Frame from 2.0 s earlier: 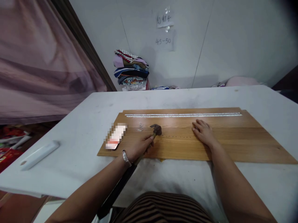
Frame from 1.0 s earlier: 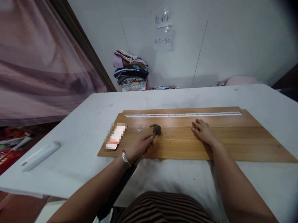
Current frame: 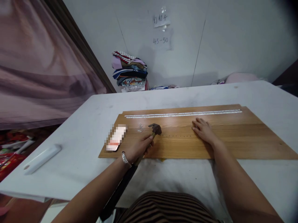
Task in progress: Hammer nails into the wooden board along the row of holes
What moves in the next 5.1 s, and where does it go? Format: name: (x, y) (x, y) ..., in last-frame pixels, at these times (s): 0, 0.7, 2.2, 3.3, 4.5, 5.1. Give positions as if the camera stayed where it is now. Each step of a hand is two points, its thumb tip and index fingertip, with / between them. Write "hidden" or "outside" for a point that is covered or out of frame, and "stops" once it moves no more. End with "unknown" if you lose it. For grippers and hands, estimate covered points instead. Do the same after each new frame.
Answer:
claw hammer with yellow and black handle: (133, 168) (133, 168) (133, 169) (194, 153) (194, 173) (186, 177)
left hand: (155, 136)/(153, 144) (155, 136)/(153, 143) (155, 137)/(154, 143) (173, 112)/(175, 119) (152, 134)/(154, 135) (152, 134)/(154, 135)
right hand: (193, 127)/(191, 123) (193, 127)/(191, 123) (193, 127)/(191, 123) (182, 130)/(178, 131) (172, 154)/(169, 145) (167, 156)/(164, 143)

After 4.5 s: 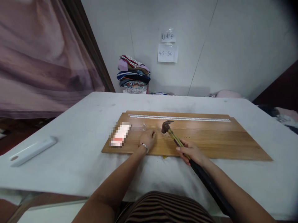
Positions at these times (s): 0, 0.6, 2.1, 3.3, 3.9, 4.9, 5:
claw hammer with yellow and black handle: (195, 165) (187, 170) (182, 173) stops
right hand: (176, 149)/(172, 142) (171, 152)/(167, 142) (169, 154)/(167, 145) stops

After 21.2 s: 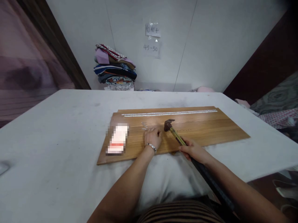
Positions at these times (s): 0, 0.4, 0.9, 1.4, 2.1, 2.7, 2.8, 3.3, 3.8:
claw hammer with yellow and black handle: (196, 163) (196, 163) (196, 163) (197, 164) (196, 164) (170, 141) (160, 142) (143, 161) (150, 159)
left hand: (160, 133)/(160, 135) (159, 133)/(160, 134) (159, 133)/(160, 135) (159, 133)/(160, 134) (159, 133)/(160, 134) (165, 118)/(167, 123) (163, 114)/(163, 121) (161, 127)/(159, 135) (164, 132)/(160, 143)
right hand: (179, 149)/(177, 145) (178, 148)/(176, 144) (178, 148)/(175, 143) (179, 148)/(176, 143) (178, 148)/(176, 143) (161, 129)/(158, 123) (156, 130)/(154, 119) (200, 118)/(199, 115) (199, 120)/(199, 120)

